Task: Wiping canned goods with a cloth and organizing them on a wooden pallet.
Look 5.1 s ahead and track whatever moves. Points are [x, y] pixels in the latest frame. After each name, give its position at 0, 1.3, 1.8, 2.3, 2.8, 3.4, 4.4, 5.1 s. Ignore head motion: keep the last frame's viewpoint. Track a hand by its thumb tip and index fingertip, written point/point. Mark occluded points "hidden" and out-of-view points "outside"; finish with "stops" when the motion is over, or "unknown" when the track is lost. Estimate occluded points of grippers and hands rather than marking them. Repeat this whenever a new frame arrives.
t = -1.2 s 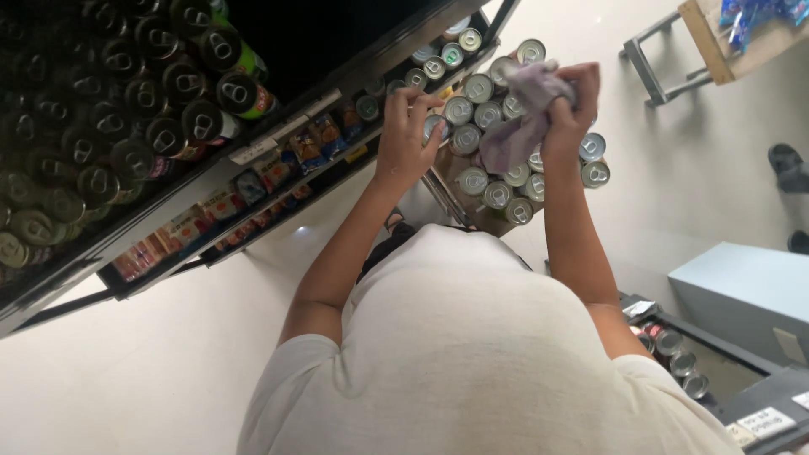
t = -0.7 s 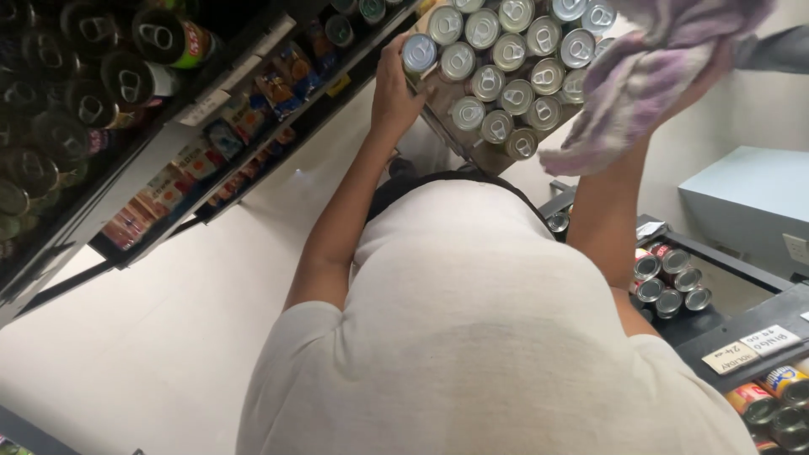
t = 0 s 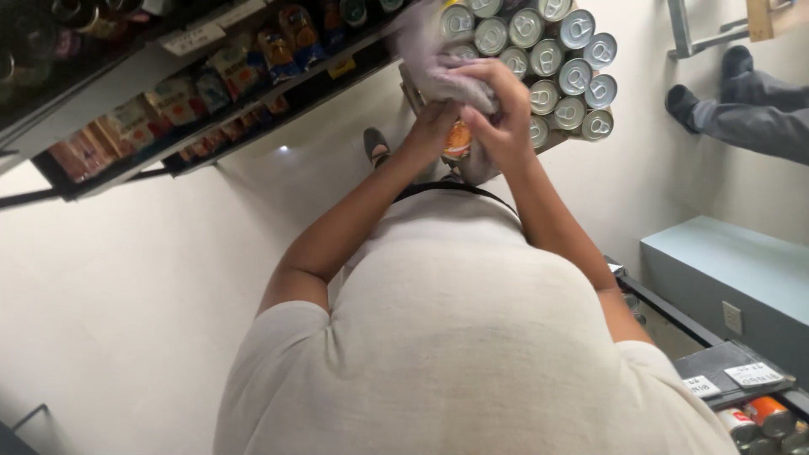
purple and white cloth: [445, 70] [444, 123] [404, 138] [293, 115] [298, 104] outside outside outside
green and yellow juice can: [456, 134] [395, 112] [373, 119] [278, 105] [264, 168] outside outside outside
left hand: [454, 107]/[466, 111] [365, 96]/[414, 83] [348, 95]/[399, 94] [275, 81]/[306, 75] [299, 147]/[305, 131] [226, 3]/outside outside outside
right hand: [459, 114]/[453, 75] [450, 147]/[436, 90] [416, 77]/[412, 81] [288, 98]/[297, 81] [332, 69]/[315, 99] outside outside outside

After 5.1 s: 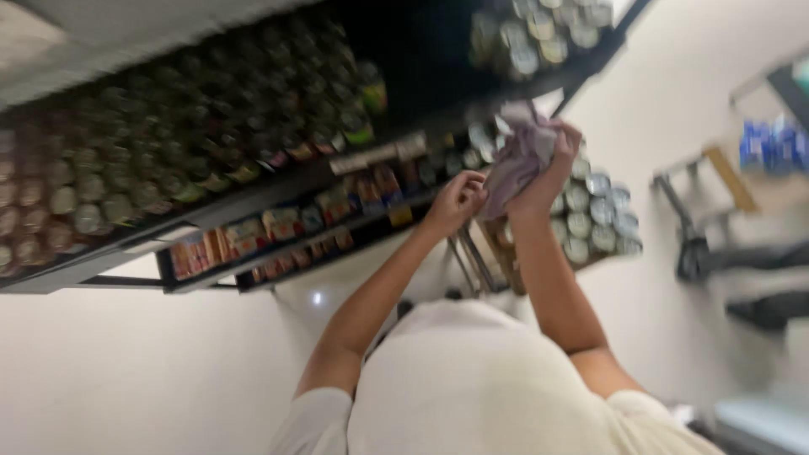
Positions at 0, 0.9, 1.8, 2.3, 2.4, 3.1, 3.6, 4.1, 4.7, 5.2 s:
purple and white cloth: [518, 154] [641, 247] [655, 265] [574, 204] [554, 196] [465, 220] [481, 194] [475, 197] [426, 195] [485, 186]
green and yellow juice can: [566, 275] [566, 275] [556, 261] [533, 255] [521, 245] [420, 216] [444, 231] [444, 220] [445, 228] [458, 217]
left hand: [486, 195]/[489, 179] [535, 238]/[530, 206] [574, 268]/[584, 237] [548, 206]/[559, 207] [527, 203]/[534, 208] [394, 208]/[427, 202] [424, 222]/[435, 214] [442, 214]/[440, 208] [483, 237]/[441, 209] [458, 218]/[457, 198]
right hand: [565, 134]/[552, 129] [658, 249]/[673, 240] [668, 280]/[679, 263] [557, 197]/[566, 201] [537, 186]/[549, 198] [455, 248]/[449, 218] [491, 200]/[477, 170] [498, 165]/[483, 167] [442, 200]/[436, 186] [485, 192]/[495, 169]

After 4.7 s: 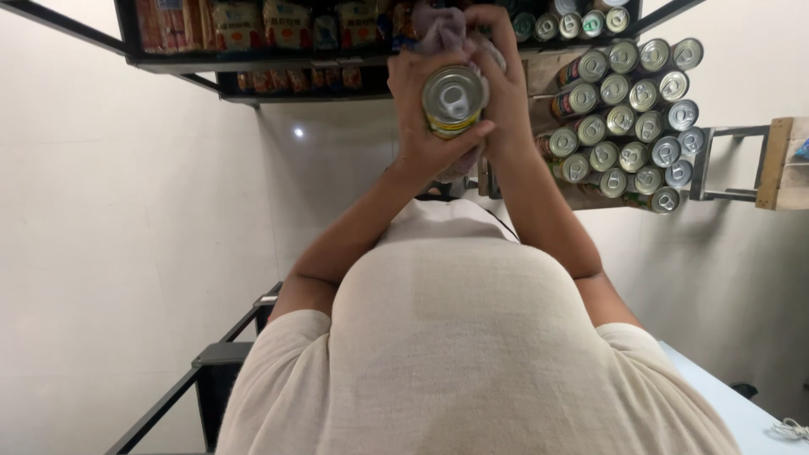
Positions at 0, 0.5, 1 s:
purple and white cloth: [449, 32] [537, 42] [519, 71]
green and yellow juice can: [453, 101] [474, 97] [481, 86]
left hand: [498, 121]/[461, 60] [475, 87]/[484, 61] [502, 77]/[488, 37]
right hand: [467, 48]/[466, 21] [532, 51]/[566, 15] outside/[536, 15]

